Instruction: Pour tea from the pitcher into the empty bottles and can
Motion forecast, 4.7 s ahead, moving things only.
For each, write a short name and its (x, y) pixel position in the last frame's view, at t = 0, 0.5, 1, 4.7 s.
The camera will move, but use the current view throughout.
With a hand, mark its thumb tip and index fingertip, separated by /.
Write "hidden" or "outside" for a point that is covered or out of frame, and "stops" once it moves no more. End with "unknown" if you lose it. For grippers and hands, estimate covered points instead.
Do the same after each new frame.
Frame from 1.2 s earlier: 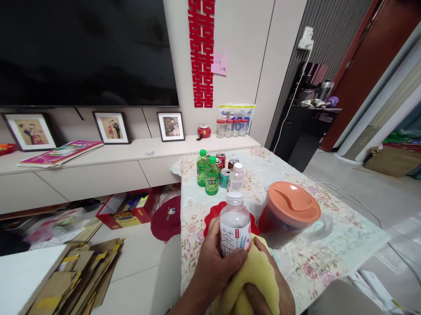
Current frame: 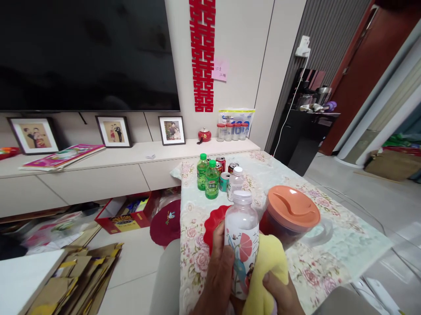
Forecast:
white-capped bottle with floral label: (241, 247) (241, 238) (230, 246) (286, 166)
yellow cloth: (266, 274) (260, 262) (262, 280) hidden
left hand: (225, 240)/(224, 223) (240, 252)/(226, 226) (243, 258)/(215, 226) unknown
right hand: (265, 267)/(251, 240) (255, 255)/(260, 220) (254, 292)/(272, 242) (290, 157)/(293, 156)

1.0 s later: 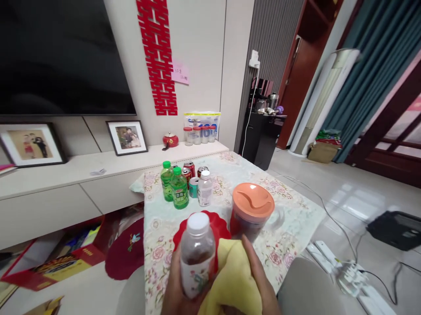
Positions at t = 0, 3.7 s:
white-capped bottle with floral label: (198, 258) (251, 163)
right hand: (225, 297)/(241, 239) (253, 155)/(256, 153)

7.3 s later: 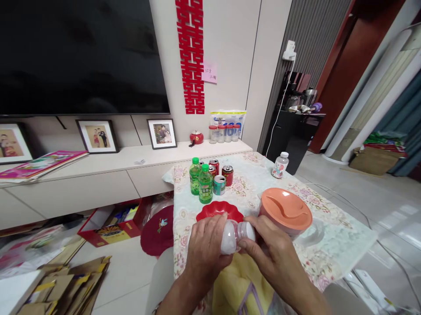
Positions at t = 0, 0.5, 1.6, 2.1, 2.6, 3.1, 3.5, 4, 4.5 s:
clear bottle with pale label: (227, 237) (203, 223) (221, 219) (225, 219) (225, 221) (231, 218) (233, 218) stops
white bottle cap: (249, 232) (286, 270) (274, 271) stops
clear pitcher with orange lid: (283, 220) (283, 220) (283, 220) (280, 223) (281, 222) (277, 221) (271, 221) (268, 221) (267, 219)
left hand: (229, 240)/(227, 215) (219, 229)/(201, 205) (230, 224)/(220, 204) (231, 227)/(221, 208) stops
right hand: (241, 235)/(241, 231) (281, 274)/(276, 255) (322, 239)/(315, 229) (312, 221)/(312, 238) (319, 212)/(319, 230) (305, 203)/(311, 222) (295, 201)/(305, 220) (288, 198)/(298, 214) (283, 194)/(297, 209)

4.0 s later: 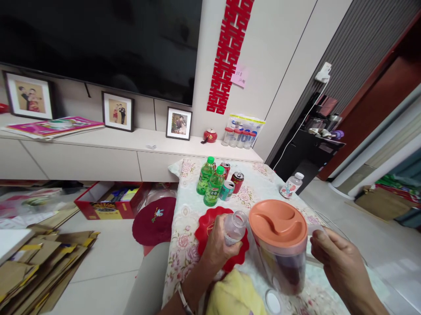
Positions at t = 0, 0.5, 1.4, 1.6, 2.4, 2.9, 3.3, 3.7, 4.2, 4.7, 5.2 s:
clear pitcher with orange lid: (280, 245) (279, 243) (278, 240) (278, 240) (278, 238) stops
right hand: (313, 229)/(319, 248) (310, 222)/(319, 242) (306, 217)/(320, 237) (306, 216)/(318, 237) (306, 215)/(317, 235) (306, 215)/(318, 234) (304, 214)/(317, 234) (304, 213)/(321, 234) stops

